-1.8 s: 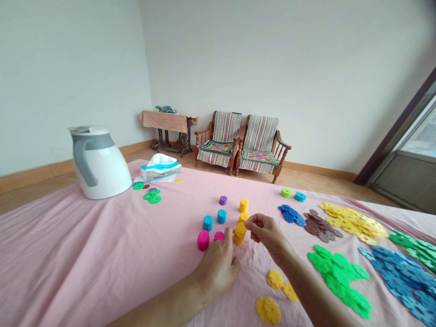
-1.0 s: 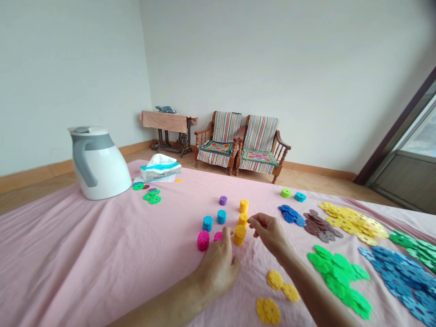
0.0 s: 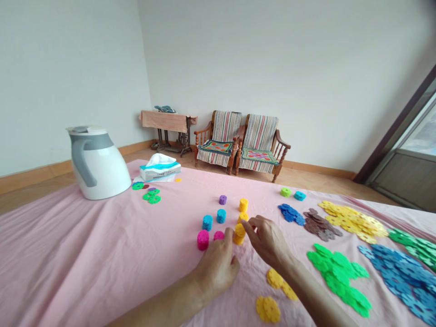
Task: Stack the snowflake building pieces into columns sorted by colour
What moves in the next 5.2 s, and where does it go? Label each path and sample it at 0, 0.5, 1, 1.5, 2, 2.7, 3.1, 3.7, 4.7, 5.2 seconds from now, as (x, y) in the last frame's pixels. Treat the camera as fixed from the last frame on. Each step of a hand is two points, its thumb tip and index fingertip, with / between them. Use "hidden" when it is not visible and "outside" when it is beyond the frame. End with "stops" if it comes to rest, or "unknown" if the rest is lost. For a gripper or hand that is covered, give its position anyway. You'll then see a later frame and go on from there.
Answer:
yellow snowflake piece: (264, 308) (264, 308) (264, 308) (264, 308) (264, 308) (264, 308) (264, 308) (264, 308) (259, 300) (235, 235)
left hand: (231, 259)/(236, 242) (231, 258)/(235, 242) (232, 260)/(238, 232) (232, 259)/(237, 231) (230, 257)/(241, 245) (230, 259)/(242, 243) (232, 258)/(241, 245) (230, 259)/(236, 250) (260, 308)/(265, 304) (239, 235)/(233, 223)
right hand: (244, 220)/(249, 236) (244, 223)/(246, 245) (242, 225)/(246, 246) (244, 222)/(248, 246) (243, 222)/(247, 244) (243, 222)/(246, 245) (241, 224)/(246, 247) (253, 219)/(257, 242) (263, 221)/(265, 232) (256, 228)/(254, 231)

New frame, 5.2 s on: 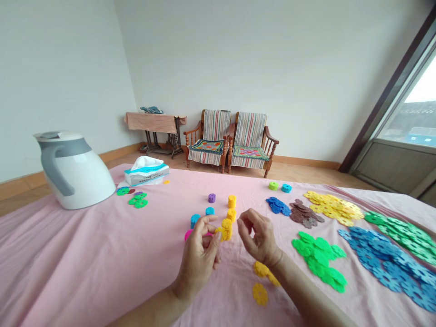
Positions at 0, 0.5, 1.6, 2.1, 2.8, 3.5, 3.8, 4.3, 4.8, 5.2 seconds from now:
yellow snowflake piece: (219, 232) (216, 230) (232, 210) (231, 212) (231, 212) (231, 212) (231, 212) hidden hidden hidden
yellow snowflake piece: (261, 268) (261, 268) (261, 268) (261, 268) (260, 267) (246, 234) (241, 210) (234, 207) (231, 210) (231, 210)
yellow snowflake piece: (262, 272) (262, 272) (262, 272) (262, 272) (261, 269) (247, 236) (239, 232) stops
left hand: (223, 231)/(217, 221) (216, 226)/(209, 214) (233, 269)/(238, 272) (232, 269)/(239, 273) (231, 262)/(236, 269) (229, 264)/(236, 269) stops
right hand: (240, 223)/(238, 226) (216, 244)/(210, 226) (232, 213)/(233, 207) (233, 212)/(234, 206) (273, 272)/(260, 266) (251, 239)/(248, 236) (243, 213)/(242, 213) (235, 210)/(236, 206) (233, 212)/(233, 209) (231, 214)/(233, 212)

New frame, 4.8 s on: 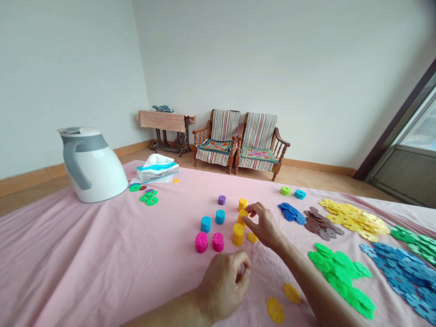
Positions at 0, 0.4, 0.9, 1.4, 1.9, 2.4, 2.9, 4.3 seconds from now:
yellow snowflake piece: (252, 238) (252, 238) (252, 238) (253, 238) (256, 245) (240, 241) (249, 213) (244, 214)
left hand: (243, 273)/(250, 278) (243, 273)/(250, 278) (243, 273)/(251, 278) (242, 273)/(251, 278) (249, 265)/(249, 265) (244, 241)/(244, 253) (245, 243)/(243, 256) (253, 257)/(250, 270)
right hand: (245, 217)/(246, 213) (244, 218)/(245, 216) (259, 243)/(254, 234) (260, 242)/(254, 236) (265, 248)/(265, 255) (249, 256)/(238, 240) (250, 219)/(247, 212) (255, 205)/(245, 207)

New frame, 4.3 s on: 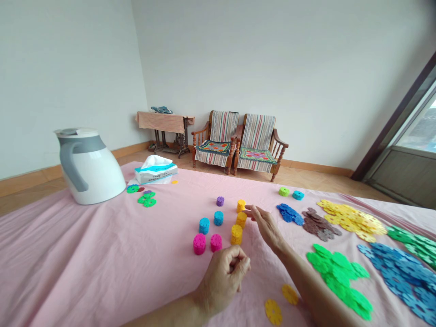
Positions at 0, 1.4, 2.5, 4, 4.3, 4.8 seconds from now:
yellow snowflake piece: (290, 294) (290, 294) (254, 224) (244, 214) stops
left hand: (251, 258)/(248, 271) (253, 260)/(247, 272) (250, 254)/(247, 263) (245, 247)/(243, 259) stops
right hand: (253, 206)/(244, 209) (295, 290)/(284, 275) (257, 234)/(255, 224) (244, 219)/(244, 212) (242, 219)/(243, 212) (257, 227)/(258, 230)

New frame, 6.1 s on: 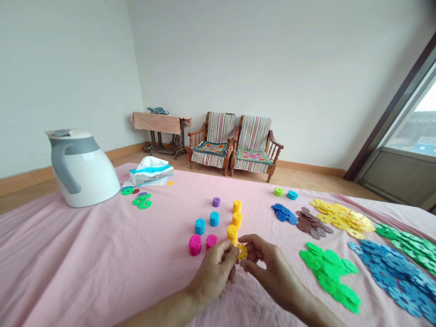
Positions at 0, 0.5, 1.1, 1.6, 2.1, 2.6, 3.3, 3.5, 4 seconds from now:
yellow snowflake piece: (241, 252) (250, 216) (237, 214) stops
left hand: (240, 245)/(238, 260) (243, 251)/(237, 263) (246, 262)/(241, 272) (245, 261)/(241, 272) (229, 253)/(220, 225) (237, 269)/(222, 230) (238, 274)/(225, 232) stops
right hand: (243, 263)/(239, 246) (247, 220)/(249, 215) (238, 217)/(239, 212) (242, 212)/(242, 210) (249, 235)/(243, 229) (247, 240)/(236, 229) (244, 240)/(235, 227) (244, 240)/(235, 227) (248, 241)/(242, 240)

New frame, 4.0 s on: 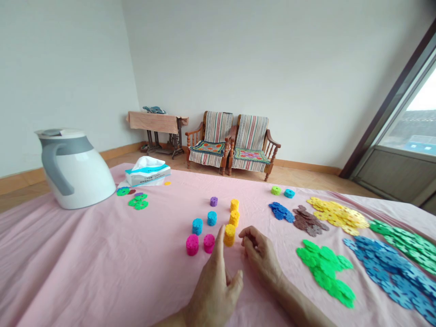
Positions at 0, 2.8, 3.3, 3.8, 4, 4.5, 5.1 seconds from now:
bunch of dark blue snowflake pieces: (281, 213) (281, 213) (281, 213) (281, 213) (281, 213) (285, 210) (281, 221)
right hand: (245, 240)/(239, 239) (251, 237)/(244, 238) (248, 252)/(243, 251) (283, 266)/(274, 268) (296, 284)/(286, 285) (294, 284)/(287, 287) (301, 285)/(296, 295)

